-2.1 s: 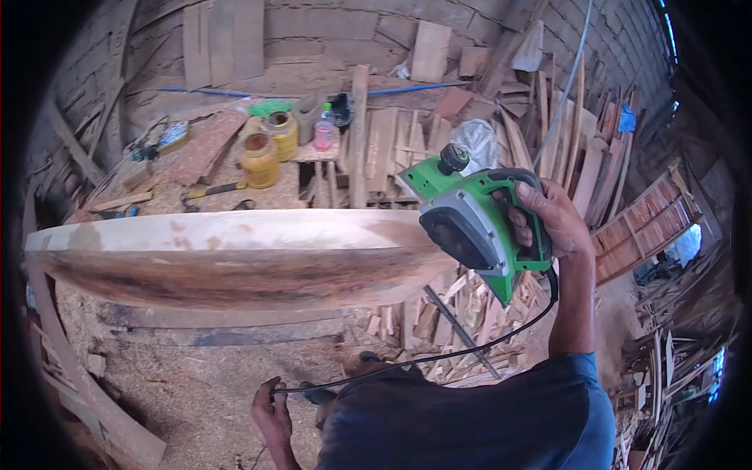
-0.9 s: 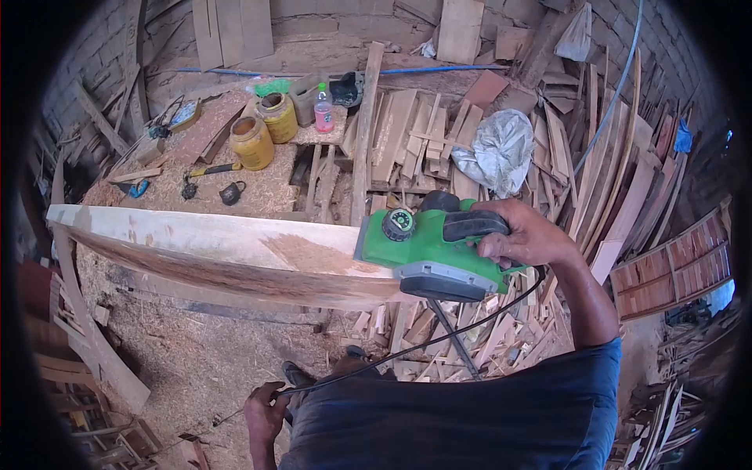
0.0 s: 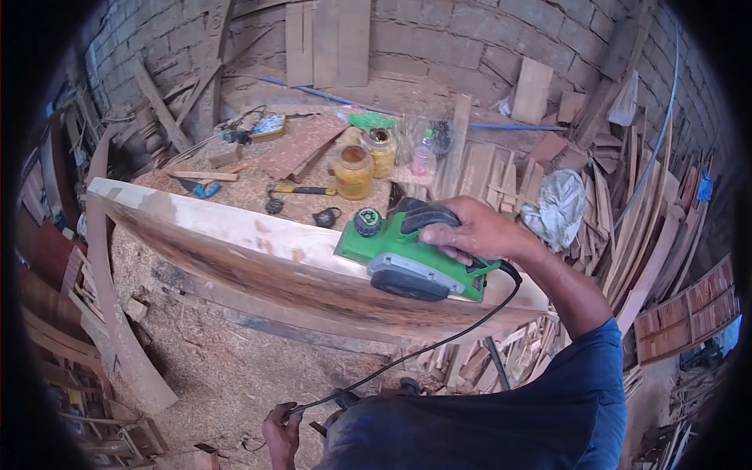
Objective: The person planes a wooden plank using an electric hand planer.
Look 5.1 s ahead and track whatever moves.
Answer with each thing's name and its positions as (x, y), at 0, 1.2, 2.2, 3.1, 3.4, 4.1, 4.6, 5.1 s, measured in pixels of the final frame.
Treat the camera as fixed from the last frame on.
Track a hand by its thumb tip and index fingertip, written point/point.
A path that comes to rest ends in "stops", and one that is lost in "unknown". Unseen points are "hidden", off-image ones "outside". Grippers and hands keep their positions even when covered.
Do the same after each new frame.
green electric hand planer: (414, 253) (136, 187) (93, 179) (83, 173) (111, 174) (414, 248) (551, 324) (609, 317)
black power cord: (417, 352) (241, 288) (155, 224) (117, 252) (175, 254) (388, 388) (475, 422) (535, 407)
left hand: (299, 412)/(292, 406) (183, 354)/(184, 353) (122, 284)/(124, 286) (124, 320)/(129, 326) (136, 342)/(143, 346) (249, 385)/(245, 374) (323, 438)/(316, 433) (416, 430)/(406, 424)
right hand: (418, 238)/(433, 246) (115, 171)/(133, 175) (81, 167)/(91, 169) (74, 159)/(82, 162) (102, 150)/(112, 157) (449, 204)/(452, 219) (595, 289)/(579, 299) (633, 307)/(619, 307)

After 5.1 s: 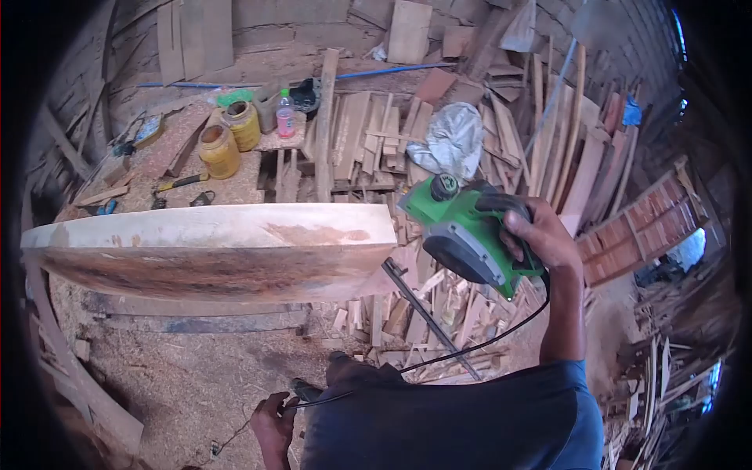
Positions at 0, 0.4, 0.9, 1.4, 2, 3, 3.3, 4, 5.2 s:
green electric hand planer: (472, 235) (441, 213) (406, 199) (308, 193) (134, 212) (44, 226) (38, 227) hidden hidden
black power cord: (435, 360) (435, 330) (420, 318) (369, 324) (270, 315) (127, 297) (105, 287) (80, 274) (61, 288)
left hand: (295, 401)/(284, 396) (311, 405)/(298, 399) (312, 412)/(299, 410) (285, 424)/(278, 426) (224, 422)/(225, 422) (122, 389)/(125, 389) (99, 371)/(103, 372) (81, 341)/(84, 342) (69, 361)/(78, 363)
right hand: (504, 214)/(491, 220) (471, 206)/(461, 206) (436, 194)/(429, 193) (308, 186)/(328, 190) (108, 195)/(138, 198) unknown

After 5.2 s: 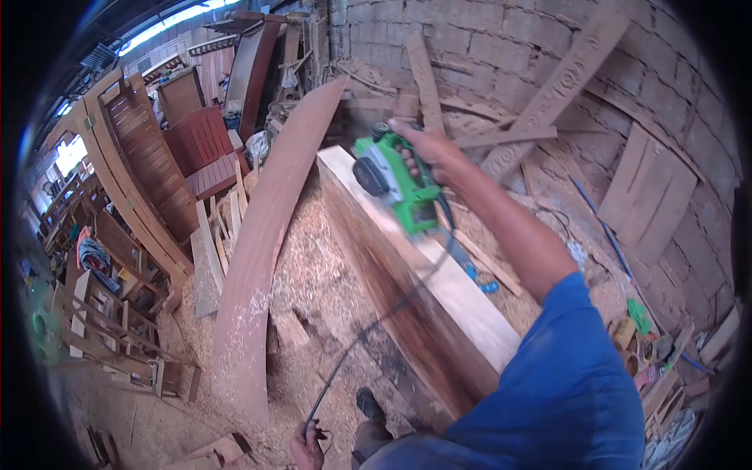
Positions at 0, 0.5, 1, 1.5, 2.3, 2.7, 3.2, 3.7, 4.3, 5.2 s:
green electric hand planer: (395, 179) (641, 439) hidden hidden hidden hidden hidden hidden hidden (578, 452)
black power cord: (374, 324) outside hidden hidden hidden hidden hidden hidden outside outside
left hand: (309, 423)/(316, 423) outside outside outside unknown
right hand: (389, 123)/(400, 147) (674, 410)/(659, 414) unknown

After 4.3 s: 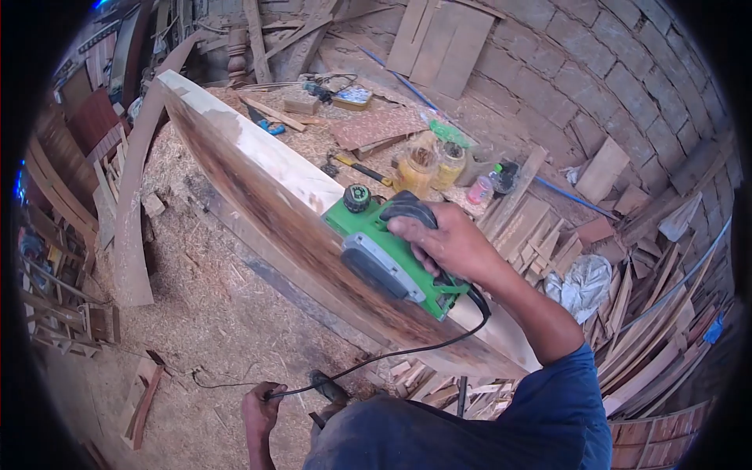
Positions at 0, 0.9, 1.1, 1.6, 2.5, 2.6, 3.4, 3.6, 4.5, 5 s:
green electric hand planer: (394, 249) (217, 116) (201, 101) (180, 85) (160, 70) (159, 71) (154, 56) (171, 67) (434, 272) (550, 350)
black power cord: (399, 352) (269, 252) (242, 222) (218, 175) (181, 139) (180, 139) (160, 159) (188, 174) (381, 396) (454, 426)
left hand: (284, 390)/(277, 391) (205, 326)/(206, 331) (187, 294)/(188, 300) (171, 235)/(171, 243) (150, 197)/(150, 200) (149, 196)/(149, 200) (140, 226)/(145, 235) (141, 253)/(147, 260) (239, 357)/(242, 355) (324, 395)/(318, 392)
right hand: (389, 227)/(403, 241) (200, 85)/(219, 99) (184, 73)/(203, 84) (167, 61)/(179, 71) (150, 54)/(158, 61) (149, 53)/(156, 60) (156, 44)/(162, 51) (176, 44)/(184, 55) (481, 241)/(474, 253) (582, 335)/(568, 333)

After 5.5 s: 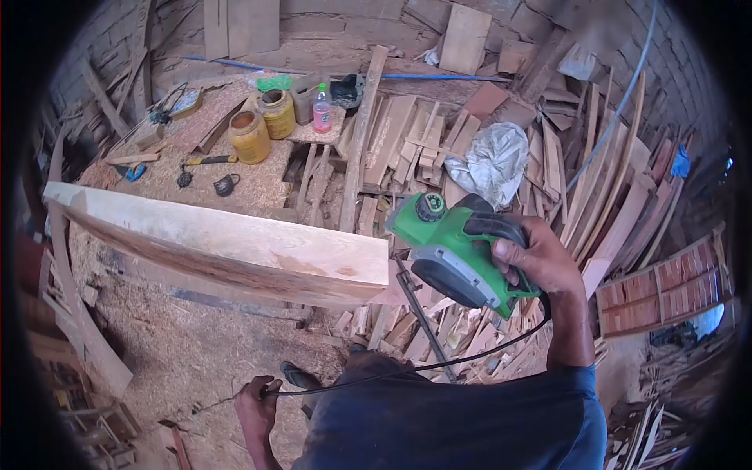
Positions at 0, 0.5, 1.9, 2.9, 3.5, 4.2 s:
green electric hand planer: (462, 253) (428, 260) (127, 209) (67, 190) (55, 187) (43, 185)
black power cord: (429, 367) (422, 350) (244, 314) (137, 257) (117, 228) (84, 211)
left hand: (279, 384)/(269, 380) (279, 394)/(270, 394) (149, 390)/(168, 386) (93, 328)/(111, 328) (80, 300)/(95, 301) (62, 279)/(74, 280)
right hand: (490, 246)/(481, 241) (456, 269)/(447, 250) (113, 191)/(137, 196) (53, 180)/(66, 180) (42, 178)/(52, 177) unknown

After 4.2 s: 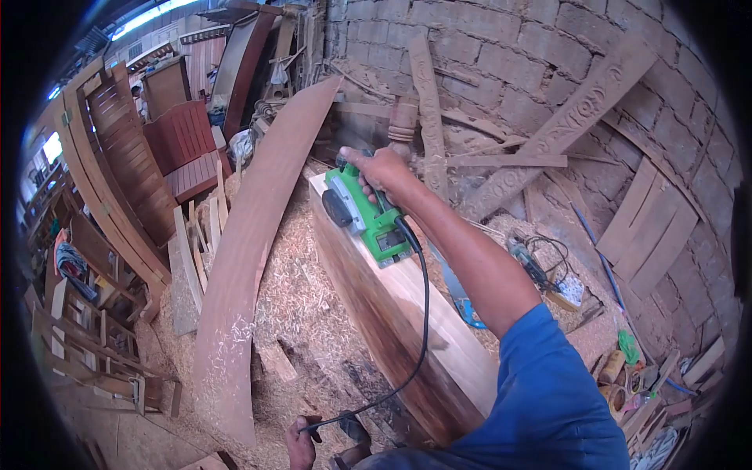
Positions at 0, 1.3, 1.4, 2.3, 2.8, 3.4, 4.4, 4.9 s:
green electric hand planer: (363, 211) outside hidden hidden hidden hidden hidden hidden
black power cord: (422, 355) outside outside hidden hidden hidden hidden hidden
left hand: (299, 417)/(319, 422) outside outside unknown
right hand: (341, 149)/(364, 179) (653, 465)/(640, 467) unknown

